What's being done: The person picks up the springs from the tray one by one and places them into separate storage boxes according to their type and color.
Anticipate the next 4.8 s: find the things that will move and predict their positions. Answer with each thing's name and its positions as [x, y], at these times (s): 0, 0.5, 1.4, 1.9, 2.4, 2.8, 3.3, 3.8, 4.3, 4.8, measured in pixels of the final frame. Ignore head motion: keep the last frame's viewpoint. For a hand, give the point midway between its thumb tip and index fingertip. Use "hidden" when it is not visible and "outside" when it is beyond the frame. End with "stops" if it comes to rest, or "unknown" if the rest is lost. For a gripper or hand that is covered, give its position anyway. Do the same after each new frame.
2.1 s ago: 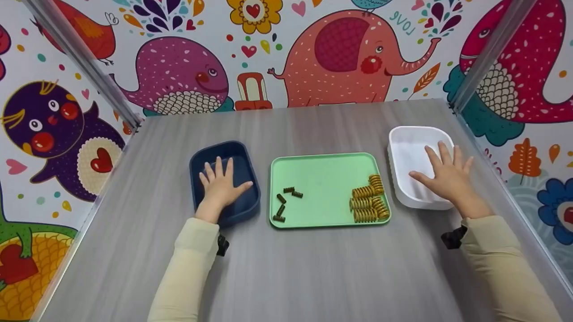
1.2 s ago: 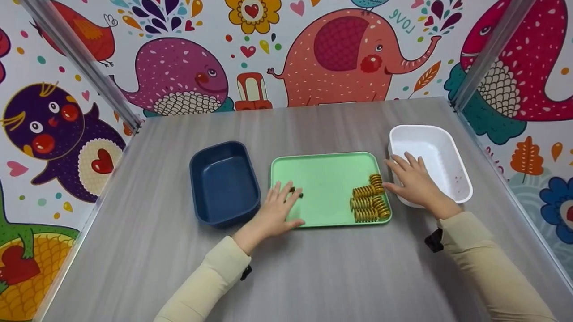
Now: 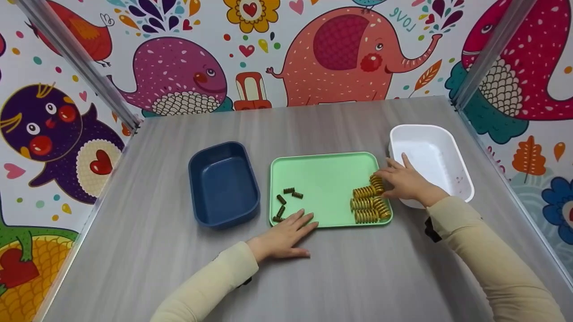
large yellow spring: [362, 204] [362, 204] [362, 204] [359, 200] [356, 194] stops
large yellow spring: [364, 192] [364, 192] [361, 193] [359, 189] [357, 183] [354, 179] [354, 180] [348, 163] stops
right hand: [378, 191] [376, 189] [368, 185] [369, 187] [359, 190] [352, 197] stops

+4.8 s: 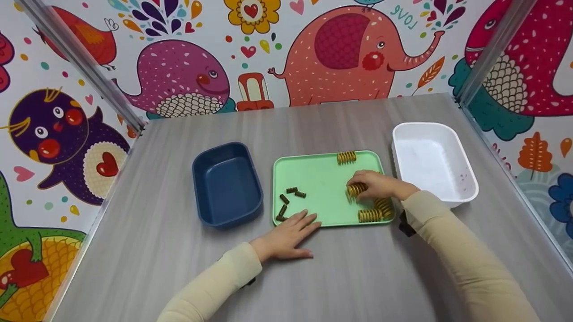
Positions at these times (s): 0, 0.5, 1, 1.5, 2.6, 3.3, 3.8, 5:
large yellow spring: [357, 190] [364, 180] [375, 168] [393, 154] [417, 148] [413, 167] [412, 172] [416, 176]
right hand: [351, 197] [357, 187] [367, 177] [385, 164] [411, 156] [411, 177] [410, 182] [403, 158]

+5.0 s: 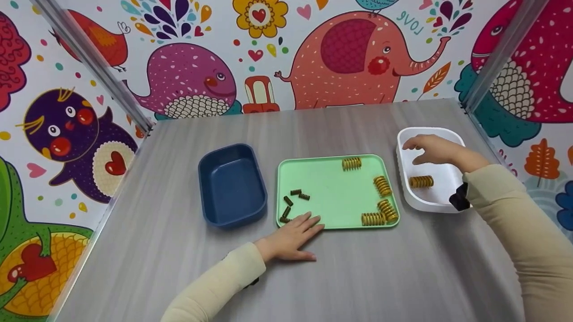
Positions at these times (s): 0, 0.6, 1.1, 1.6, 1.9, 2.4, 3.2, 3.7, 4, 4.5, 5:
large yellow spring: [372, 219] [372, 219] [372, 219] [371, 218] [372, 219] [372, 218] [368, 215] [366, 214] [368, 211] [369, 204] [374, 196]
right hand: [407, 162] [377, 182] [365, 211] [365, 223] [365, 223] [366, 224] [364, 220] [361, 219] [359, 216] [363, 210] [368, 202]

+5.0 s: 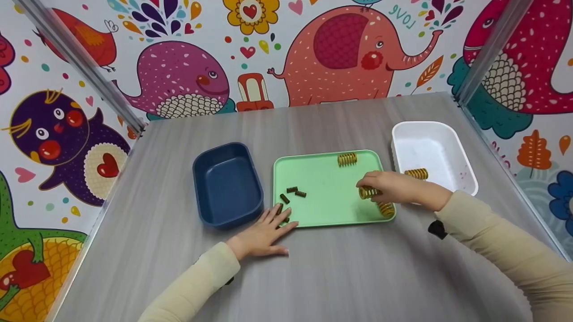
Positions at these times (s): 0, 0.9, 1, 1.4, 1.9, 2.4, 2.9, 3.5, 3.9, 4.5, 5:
large yellow spring: [370, 191] [390, 165] [392, 163] [407, 154] [420, 150] [428, 156] [430, 167] [431, 170] [433, 172] stops
right hand: [364, 198] [384, 174] [386, 173] [402, 163] [415, 158] [423, 165] [427, 175] [428, 176] [427, 175] [413, 169] [395, 174]

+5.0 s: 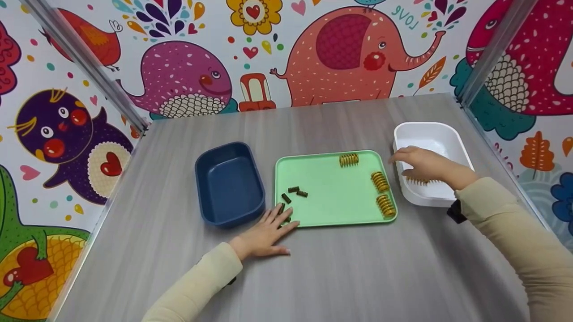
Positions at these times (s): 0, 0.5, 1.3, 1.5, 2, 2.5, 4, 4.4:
large yellow spring: [386, 206] [386, 206] [382, 207] [378, 207] [368, 208] [361, 207] [360, 201] [360, 200]
right hand: [396, 175] [382, 192] [380, 208] [377, 209] [367, 210] [360, 209] stops

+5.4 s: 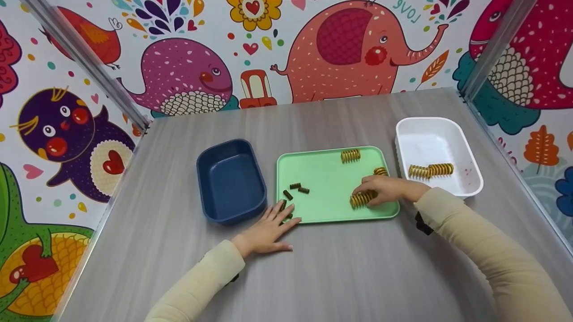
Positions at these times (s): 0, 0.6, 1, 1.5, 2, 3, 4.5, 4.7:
large yellow spring: [363, 199] [363, 198] [364, 199] [364, 199] [363, 197] [380, 166] [416, 146] [417, 146]
right hand: [360, 205] [361, 203] [364, 204] [364, 204] [364, 203] [381, 173] [420, 147] [420, 148]

